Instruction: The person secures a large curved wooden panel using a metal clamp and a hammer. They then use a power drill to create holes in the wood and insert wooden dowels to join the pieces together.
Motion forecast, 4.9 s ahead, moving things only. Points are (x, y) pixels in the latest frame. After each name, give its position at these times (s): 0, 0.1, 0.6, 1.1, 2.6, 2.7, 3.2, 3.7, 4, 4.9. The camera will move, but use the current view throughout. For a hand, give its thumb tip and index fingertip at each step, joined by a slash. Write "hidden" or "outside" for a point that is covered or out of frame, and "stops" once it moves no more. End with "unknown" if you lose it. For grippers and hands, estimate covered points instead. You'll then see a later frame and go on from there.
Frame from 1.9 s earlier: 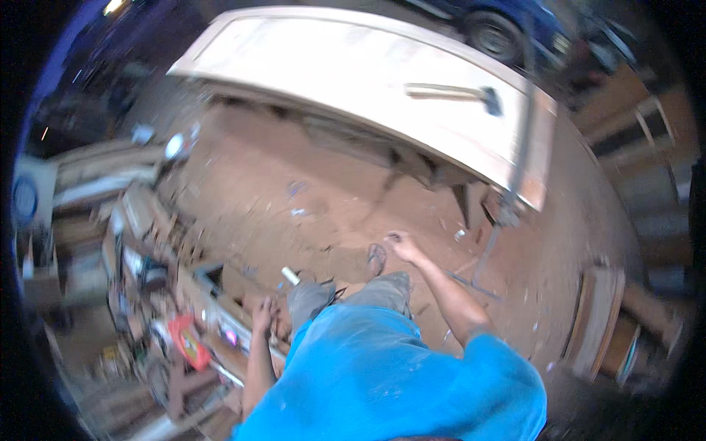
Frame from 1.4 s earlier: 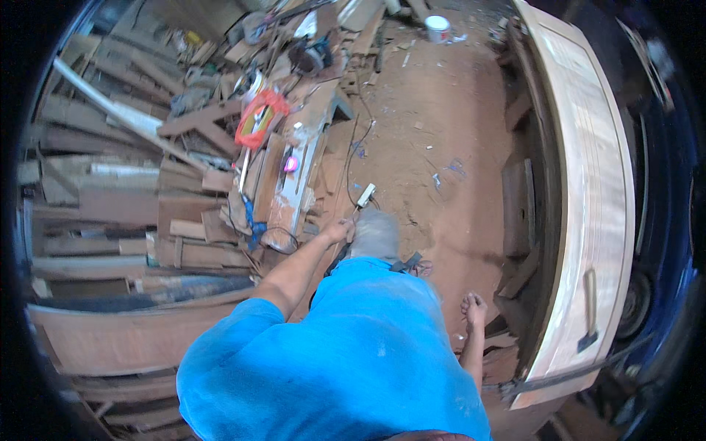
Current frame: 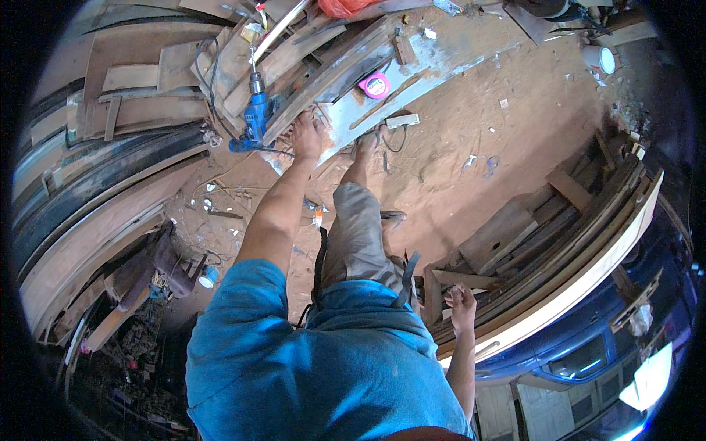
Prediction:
bunch of short wooden dowels: (320, 117) (320, 117) (320, 117) (320, 117) (316, 136) (326, 137) (560, 362) (519, 402) (497, 409) (513, 425)
left hand: (320, 123)/(308, 113) (320, 126)/(310, 118) (303, 150)/(308, 147) (329, 144)/(331, 157) (310, 145)/(302, 141) (317, 140)/(311, 139) (471, 252)/(470, 252) (522, 324)/(509, 332) (508, 358)/(493, 358) (498, 376)/(488, 375)
right hand: (455, 289)/(454, 285) (454, 285)/(453, 282) (435, 243)/(439, 234) (437, 247)/(440, 241) (437, 258)/(437, 255) (437, 259)/(437, 255) (469, 267)/(471, 253) (494, 350)/(497, 342) (484, 361)/(486, 358) (485, 377)/(486, 374)

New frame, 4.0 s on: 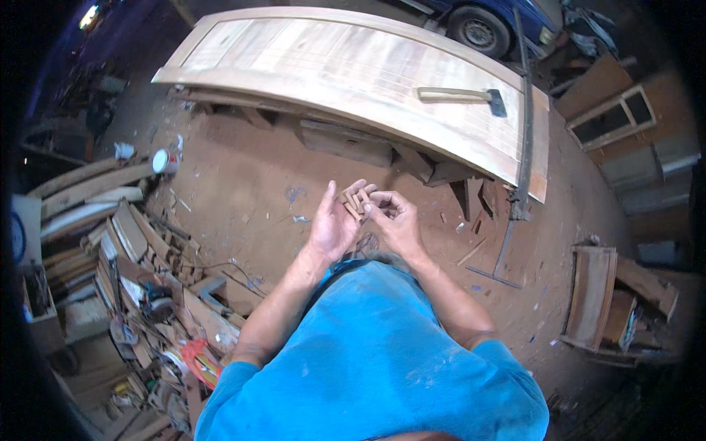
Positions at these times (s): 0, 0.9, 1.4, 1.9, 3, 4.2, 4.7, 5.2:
bunch of short wooden dowels: (355, 205) (453, 25) (462, 28) (458, 39) (436, 265) (381, 317) (391, 373) (497, 303)
left hand: (329, 184)/(364, 184) (433, 86)/(451, 99) (449, 94)/(454, 98) (449, 87)/(458, 98) (456, 232)/(455, 244) (406, 302)/(398, 308) (411, 350)/(401, 350) (499, 295)/(487, 300)
right hand: (366, 209)/(367, 200) (446, 114)/(445, 111) (450, 103)/(446, 102) (458, 111)/(455, 113) (361, 334)/(365, 336) (299, 371)/(294, 367) (361, 399)/(363, 400) (472, 306)/(481, 304)

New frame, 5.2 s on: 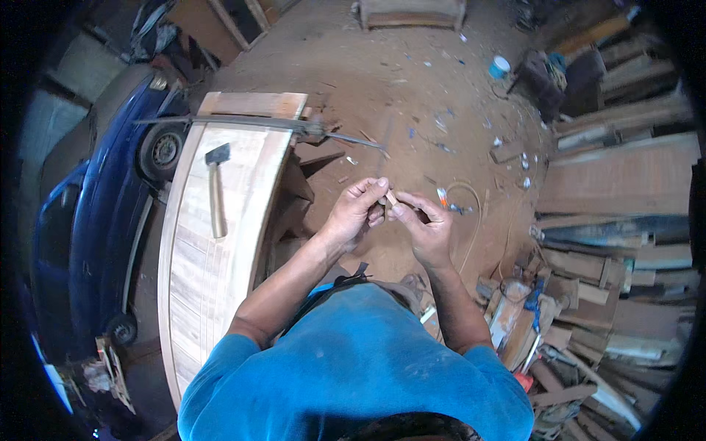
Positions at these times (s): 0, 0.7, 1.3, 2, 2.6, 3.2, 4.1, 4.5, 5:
hatchet with wooden handle: (215, 184) (215, 184) (238, 170) (330, 113) (331, 96) (304, 88) (311, 88) (307, 100) (303, 101)
bunch of short wooden dowels: (377, 206) (191, 204) (206, 194) (221, 185) stops
short wooden dowel: hidden hidden (176, 181) (245, 99) (266, 93) (268, 98) (256, 93) stops
left hand: (381, 181)/(388, 193) (186, 192)/(192, 187) (202, 188)/(209, 186) (264, 117)/(264, 117) (286, 109)/(285, 106) (288, 116)/(279, 103) (266, 120)/(259, 117) (267, 150)/(265, 150) (265, 149)/(265, 149)
right hand: (395, 210)/(393, 196) (223, 182)/(231, 184) (233, 174)/(242, 178) (334, 131)/(338, 131) (336, 113)/(338, 112) (306, 99)/(314, 95) (312, 99)/(319, 99) (304, 107)/(312, 108) (302, 106)/(309, 106)

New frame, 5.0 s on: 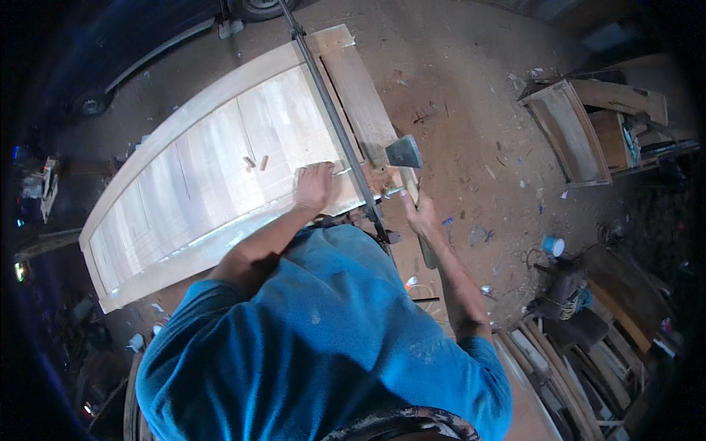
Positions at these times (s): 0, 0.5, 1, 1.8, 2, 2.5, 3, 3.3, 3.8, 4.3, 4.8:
hatchet with wooden handle: (411, 190) (428, 188) (423, 188) (395, 143) (371, 159) (371, 159) (369, 154) (426, 177) (456, 225) (419, 210) (412, 204)
short wooden dowel: hidden hidden hidden hidden hidden hidden (336, 161) (376, 149) (379, 159) stops
left hand: (331, 169)/(331, 165) (331, 173)/(330, 168) (330, 173)/(328, 168) (330, 168)/(330, 165) (329, 170)/(329, 166) (327, 169)/(325, 165) (340, 151)/(339, 134) (384, 156)/(385, 148) (377, 164)/(382, 154) (370, 168)/(384, 141) (378, 166)/(382, 140)
right hand: (404, 194)/(410, 191) (422, 188)/(420, 199) (412, 193)/(417, 188) (391, 160)/(405, 164) (403, 149)/(405, 151) (389, 154)/(387, 154) (380, 180)/(397, 166) (425, 202)/(431, 196) (440, 255)/(444, 246) (411, 230)/(411, 231) (406, 216)/(413, 222)

